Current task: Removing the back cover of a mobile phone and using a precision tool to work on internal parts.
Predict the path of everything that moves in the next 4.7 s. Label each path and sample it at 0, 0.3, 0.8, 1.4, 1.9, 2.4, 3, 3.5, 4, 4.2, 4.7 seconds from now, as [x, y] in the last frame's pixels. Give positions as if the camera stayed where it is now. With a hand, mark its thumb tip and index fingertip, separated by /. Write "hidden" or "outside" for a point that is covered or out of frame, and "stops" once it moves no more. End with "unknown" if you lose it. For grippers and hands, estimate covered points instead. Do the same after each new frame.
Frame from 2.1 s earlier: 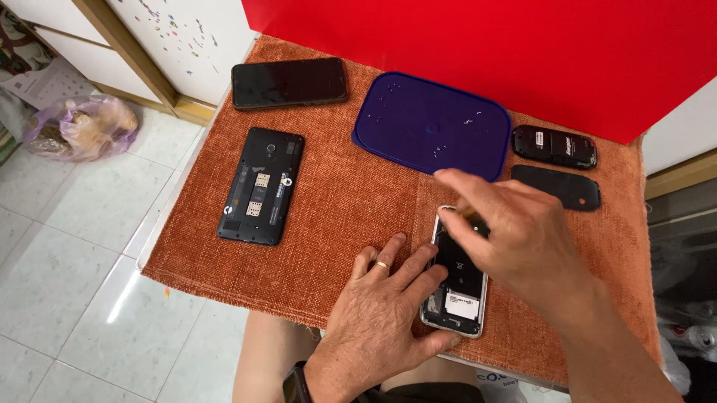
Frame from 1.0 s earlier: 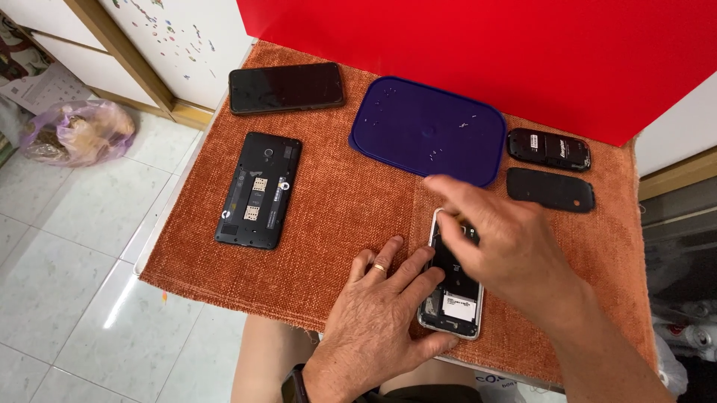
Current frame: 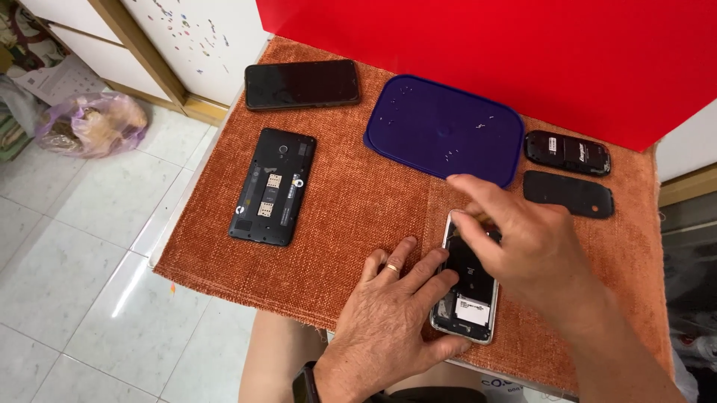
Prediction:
small yellow and black precision screwdriver: [486, 224] [486, 225] [485, 224] [475, 230] [483, 229] [483, 223] [476, 236] [487, 225] [477, 238] [482, 225] [475, 238]
right hand: [456, 218]/[455, 181] [453, 217]/[454, 180] [455, 209]/[456, 178] [459, 224]/[431, 190] [456, 216]/[443, 185] [458, 210]/[450, 180] [453, 225]/[435, 194] [461, 215]/[455, 179] [455, 228]/[429, 197] [460, 218]/[447, 181] [453, 228]/[429, 196]

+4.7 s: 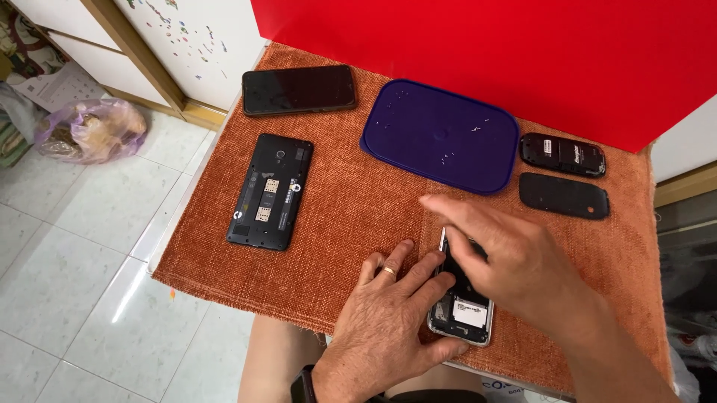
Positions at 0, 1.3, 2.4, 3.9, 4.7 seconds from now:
right hand: [449, 231]/[424, 199] [457, 229]/[434, 191] [457, 233]/[431, 191] [454, 225]/[436, 187] [454, 228]/[431, 194]

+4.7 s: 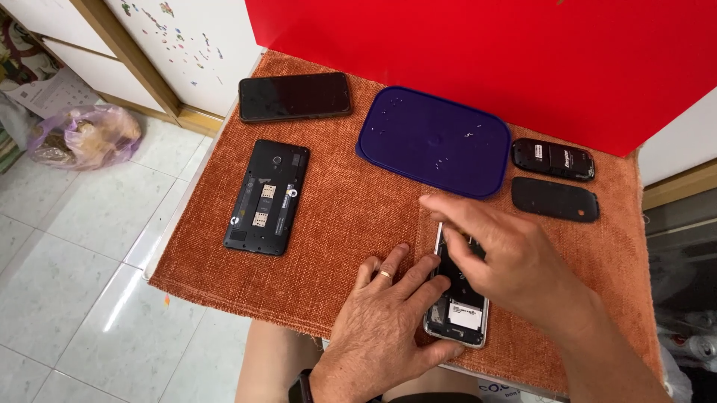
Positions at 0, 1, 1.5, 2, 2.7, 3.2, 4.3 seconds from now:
left hand: [458, 350]/[445, 283] [459, 349]/[447, 282] [459, 350]/[445, 282] [459, 350]/[445, 283] [460, 349]/[445, 282] [460, 349]/[445, 280] [452, 283]/[443, 229]
right hand: [447, 231]/[424, 199] [445, 219]/[444, 188] [449, 236]/[424, 200] [445, 229]/[428, 198] [447, 226]/[430, 196] [447, 218]/[446, 185] [458, 228]/[438, 179]

